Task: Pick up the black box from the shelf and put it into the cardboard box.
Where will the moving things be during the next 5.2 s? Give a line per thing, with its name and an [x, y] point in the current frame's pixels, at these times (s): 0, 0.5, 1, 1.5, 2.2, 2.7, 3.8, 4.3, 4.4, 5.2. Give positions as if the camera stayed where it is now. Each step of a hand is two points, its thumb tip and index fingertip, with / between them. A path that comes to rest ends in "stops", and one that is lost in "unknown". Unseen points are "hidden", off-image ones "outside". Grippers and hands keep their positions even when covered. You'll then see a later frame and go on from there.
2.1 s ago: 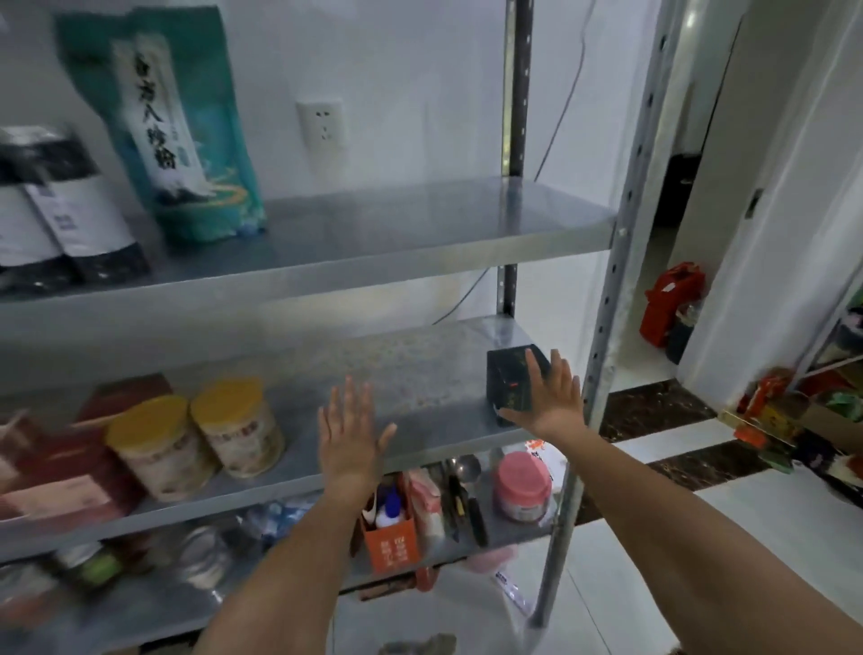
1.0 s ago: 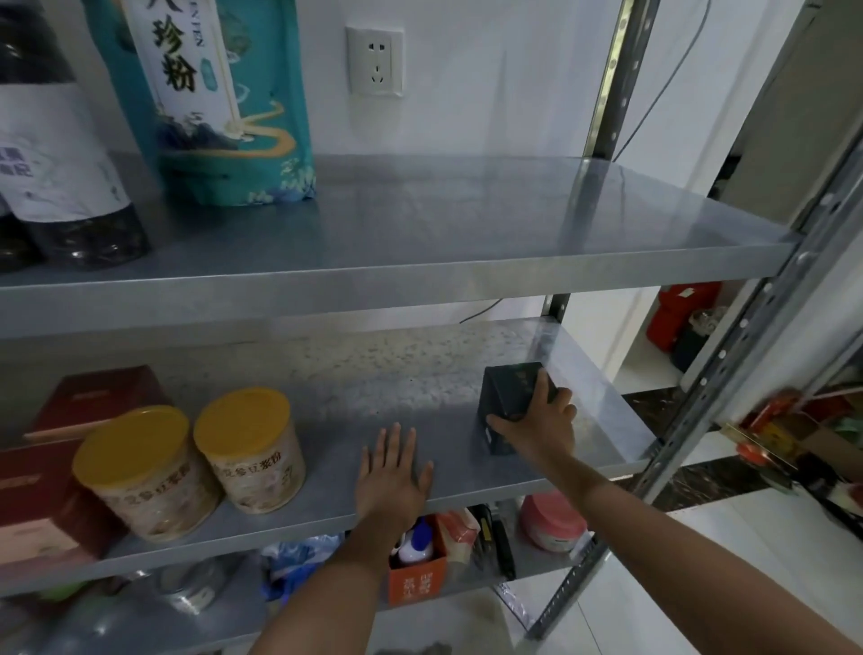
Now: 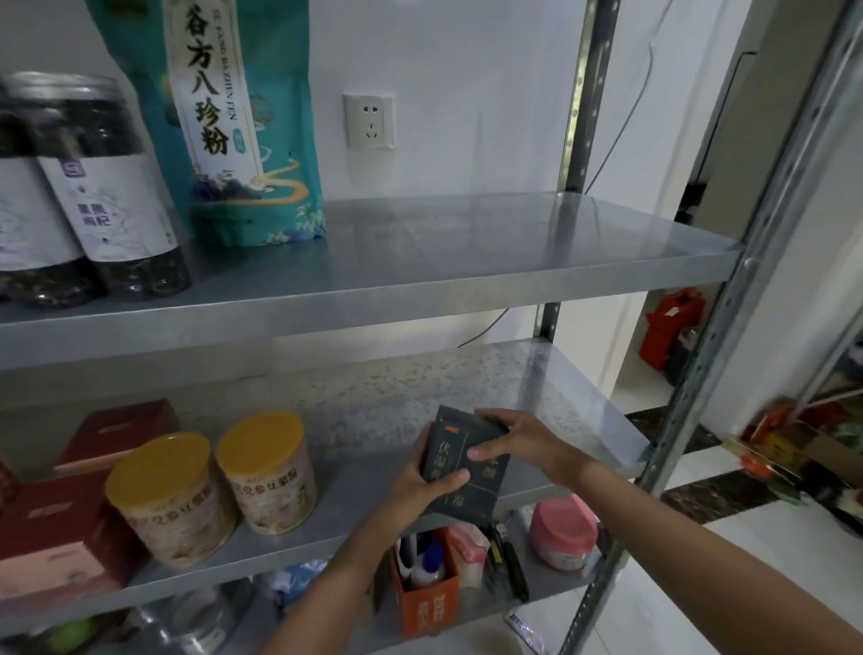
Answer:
black box with gold lettering: [465, 465] [486, 442] [493, 456] [525, 428] [530, 480] [563, 466] [642, 526] outside outside outside
left hand: [469, 476]/[440, 425] [481, 430]/[481, 449] [506, 459]/[455, 404] [502, 458]/[456, 379] [523, 472]/[497, 420] [564, 489]/[527, 425] [650, 526]/[611, 464] [714, 646]/[727, 632] outside outside
right hand: [464, 456]/[467, 419] [493, 451]/[514, 408] [529, 471]/[532, 391] [514, 479]/[564, 386] [561, 474]/[532, 429] [584, 439]/[562, 436] [654, 500]/[671, 504] outside outside outside

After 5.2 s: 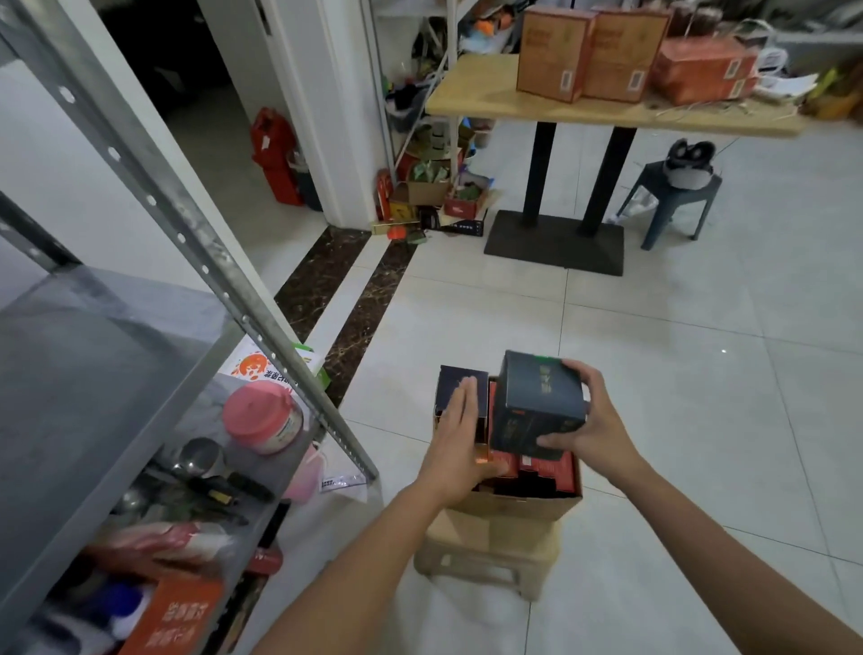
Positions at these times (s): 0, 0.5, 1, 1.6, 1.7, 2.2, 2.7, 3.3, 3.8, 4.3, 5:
black box with gold lettering: [537, 404] [551, 414] [522, 427] [471, 441] [471, 440] [471, 439] [468, 438] [462, 447] [466, 451] [463, 449] [444, 510]
open cardboard box of packages: [510, 459] [510, 459] [510, 459] [510, 459] [510, 459] [510, 459] [510, 459] [510, 459] [510, 459] [506, 474] [497, 529]
left hand: [514, 465]/[471, 375] [471, 506]/[453, 440] [441, 495]/[426, 438] [428, 503]/[424, 465] [439, 487]/[429, 440] [444, 477]/[436, 432] [436, 483]/[436, 434] [437, 480]/[442, 451] [460, 497]/[432, 432] [461, 492]/[442, 420] [440, 576]/[419, 477]
right hand: [536, 447]/[558, 368] [554, 449]/[572, 389] [519, 463]/[541, 405] [469, 471]/[484, 415] [471, 472]/[485, 417] [474, 465]/[479, 395] [473, 460]/[475, 392] [459, 470]/[472, 406] [536, 496]/[608, 446] [542, 510]/[560, 439] [556, 578]/[563, 481]

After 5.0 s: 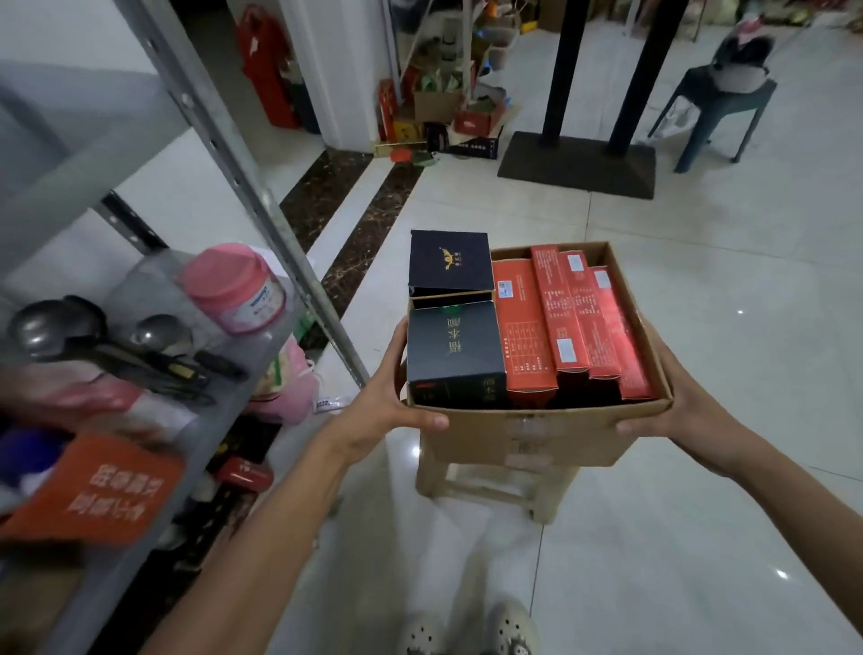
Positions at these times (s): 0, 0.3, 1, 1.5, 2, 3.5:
black box with gold lettering: [456, 355] [350, 521] outside outside outside outside
open cardboard box of packages: [531, 359] [445, 512] outside outside outside outside
left hand: [450, 430]/[423, 321] [364, 650]/[308, 483] outside outside outside outside
right hand: [609, 430]/[619, 317] [565, 597]/[542, 422] outside outside outside outside

